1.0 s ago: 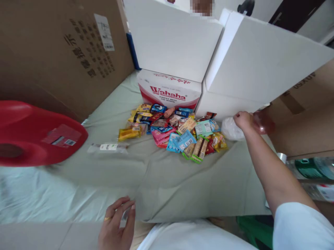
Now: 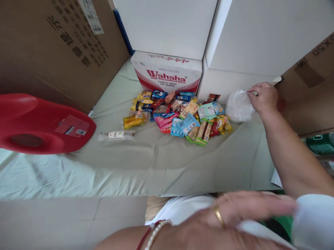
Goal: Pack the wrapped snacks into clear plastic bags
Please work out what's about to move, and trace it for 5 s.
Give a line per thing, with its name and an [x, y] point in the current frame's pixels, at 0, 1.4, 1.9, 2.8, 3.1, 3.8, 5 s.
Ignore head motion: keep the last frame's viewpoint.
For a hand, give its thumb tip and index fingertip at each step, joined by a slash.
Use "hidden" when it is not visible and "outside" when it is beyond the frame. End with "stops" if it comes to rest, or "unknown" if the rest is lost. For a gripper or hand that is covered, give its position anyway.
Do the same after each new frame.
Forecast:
clear plastic bag: hidden [180, 160] [176, 156] [177, 165] [179, 160] [188, 158] [196, 150]
left hand: [214, 246]/[235, 244] [172, 175]/[175, 174] [169, 156]/[168, 159] [173, 160]/[172, 158] [179, 163]/[179, 160] [180, 159]/[179, 156] [175, 152]/[176, 152]
right hand: [250, 92]/[250, 90] [205, 137]/[203, 136] [189, 152]/[185, 147] [179, 164]/[179, 163] [183, 159]/[182, 157] [190, 158]/[188, 157] [220, 143]/[221, 144]

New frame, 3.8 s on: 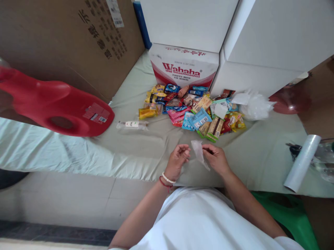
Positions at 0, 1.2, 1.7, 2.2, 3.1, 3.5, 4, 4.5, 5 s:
clear plastic bag: [198, 151] [207, 144] [244, 161] [209, 159] [252, 164] [223, 161] [212, 163] [201, 152] [199, 153]
left hand: [191, 151]/[190, 149] [186, 143]/[187, 144] [196, 154]/[198, 156] [195, 145]/[193, 150] [189, 128]/[192, 136] [205, 156]/[198, 135] [193, 141]/[191, 143] [184, 133]/[180, 138] [185, 148]/[181, 150]
right hand: [200, 151]/[198, 150] [233, 139]/[233, 140] [229, 139]/[224, 141] [220, 139]/[221, 140] [209, 165]/[205, 162] [188, 163]/[184, 160] [190, 178]/[185, 176] [191, 177]/[185, 174] [189, 178]/[187, 176]

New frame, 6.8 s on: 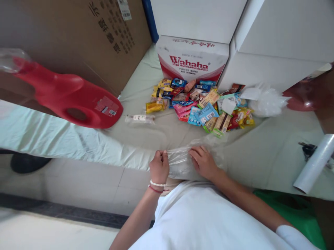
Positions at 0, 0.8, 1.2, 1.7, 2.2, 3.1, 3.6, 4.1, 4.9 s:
clear plastic bag: [189, 158] [187, 148] [191, 149] [191, 152] [193, 156] [180, 156] [179, 155] [174, 153] [175, 147]
green-edged cracker packet: [222, 124] [222, 124] [222, 124] [222, 124] [223, 124] [182, 157] [190, 151] [178, 155] [181, 151]
left hand: [165, 153]/[166, 156] [169, 130]/[169, 132] [173, 132]/[170, 130] [181, 154]/[183, 143] [177, 156]/[179, 155] [159, 165]/[173, 149] [155, 165]/[170, 146] [151, 167]/[166, 148] [154, 154]/[154, 160]
right hand: [192, 158]/[187, 155] [189, 160]/[178, 152] [181, 169]/[171, 166] [210, 149]/[206, 148] [219, 132]/[227, 126] [189, 162]/[182, 149] [193, 156]/[192, 148] [184, 164]/[179, 150] [195, 141]/[196, 142]

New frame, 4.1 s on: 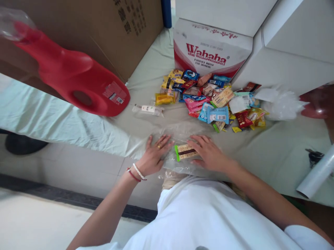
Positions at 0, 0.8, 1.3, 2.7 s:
green-edged cracker packet: [187, 151] [189, 148] [189, 148] [181, 145]
left hand: [158, 161]/[174, 143] [162, 148]/[161, 154] [164, 146]/[161, 132] [191, 159]/[196, 153]
right hand: [193, 161]/[189, 147] [205, 139]/[205, 140] [187, 134]/[185, 133] [191, 144]/[190, 145]

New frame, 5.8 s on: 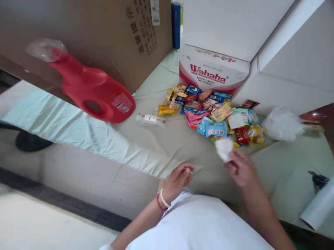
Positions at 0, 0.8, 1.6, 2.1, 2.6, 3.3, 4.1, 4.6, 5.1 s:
clear plastic bag: [224, 149] [204, 158] [208, 158] [215, 166] [223, 183] [207, 161] [207, 151] [215, 171] [228, 170]
left hand: [189, 166]/[193, 168] [201, 163]/[201, 162] [205, 160]/[202, 160] [208, 166]/[204, 151] [212, 161]/[214, 159] [197, 146]/[192, 148] [206, 149]/[203, 151] [200, 140]/[196, 143] [217, 157]/[217, 158]
right hand: [233, 150]/[233, 151] [209, 158]/[208, 159] [210, 159]/[209, 160] [220, 164]/[218, 164] unknown

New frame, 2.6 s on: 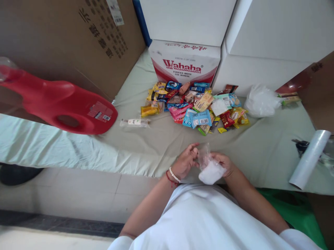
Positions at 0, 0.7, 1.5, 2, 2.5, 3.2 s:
clear plastic bag: [210, 167] [192, 150] [191, 141] [202, 158] [212, 154] [212, 151]
left hand: [199, 149]/[202, 148] [182, 139]/[180, 142] [191, 139]/[191, 142] [185, 132]/[183, 136] [202, 145]/[204, 146] [204, 138]/[202, 140]

